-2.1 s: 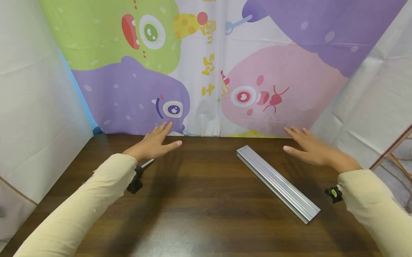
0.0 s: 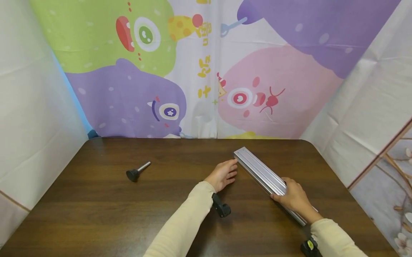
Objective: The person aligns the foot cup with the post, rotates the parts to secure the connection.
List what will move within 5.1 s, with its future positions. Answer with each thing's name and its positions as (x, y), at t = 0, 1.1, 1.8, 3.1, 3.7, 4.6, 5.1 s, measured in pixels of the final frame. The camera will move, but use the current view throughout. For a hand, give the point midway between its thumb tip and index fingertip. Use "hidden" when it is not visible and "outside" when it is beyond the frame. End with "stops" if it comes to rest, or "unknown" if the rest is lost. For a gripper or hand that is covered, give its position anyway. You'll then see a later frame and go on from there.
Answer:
silver aluminum extrusion post: (270, 183) (259, 179) (253, 177) (229, 157) (218, 157) (220, 164) (219, 164)
right hand: (271, 184) (262, 180) (255, 178) (224, 173) (213, 173) (214, 180) (215, 180)

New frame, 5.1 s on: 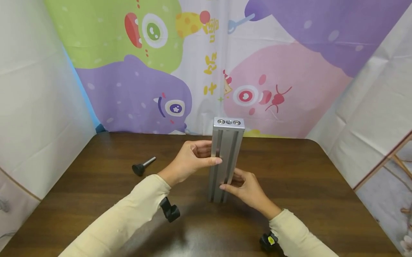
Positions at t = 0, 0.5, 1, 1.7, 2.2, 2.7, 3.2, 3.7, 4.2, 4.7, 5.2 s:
black foot cup with threaded stem: (142, 167) (142, 167) (142, 167) (142, 167) (141, 166) (142, 166) (140, 167) (137, 158) (139, 139) (156, 116) (182, 93)
left hand: (219, 151) (219, 151) (219, 151) (161, 151) (139, 165) (142, 165) (140, 165) (135, 154) (134, 135) (149, 112) (173, 89)

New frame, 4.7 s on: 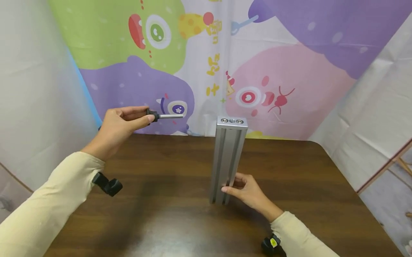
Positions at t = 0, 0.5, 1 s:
black foot cup with threaded stem: (159, 116) (186, 94) (208, 91)
left hand: (152, 113) (177, 89) (199, 80)

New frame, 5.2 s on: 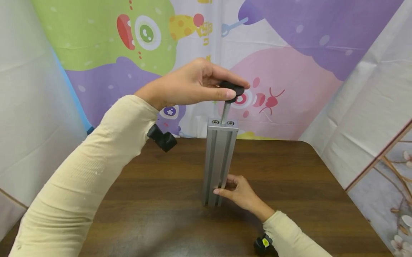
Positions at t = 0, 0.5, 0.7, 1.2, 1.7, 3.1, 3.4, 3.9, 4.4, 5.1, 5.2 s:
left hand: (237, 93) (228, 87) (231, 92) (229, 87) (222, 86) (238, 92) (233, 93) (230, 89) (233, 82) (234, 89) (235, 87)

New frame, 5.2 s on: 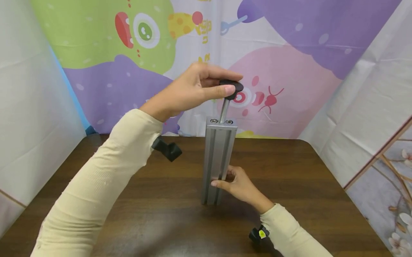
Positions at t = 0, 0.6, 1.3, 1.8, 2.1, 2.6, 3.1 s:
left hand: (234, 86) (231, 84) (231, 94) (232, 83) (235, 81) (234, 89) (230, 91)

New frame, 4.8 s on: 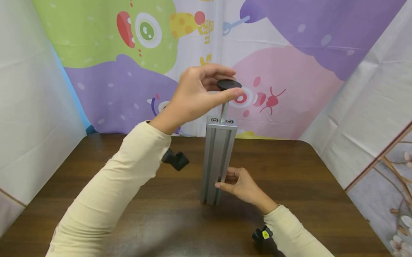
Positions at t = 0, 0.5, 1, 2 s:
left hand: (236, 86) (231, 80) (228, 96) (232, 89)

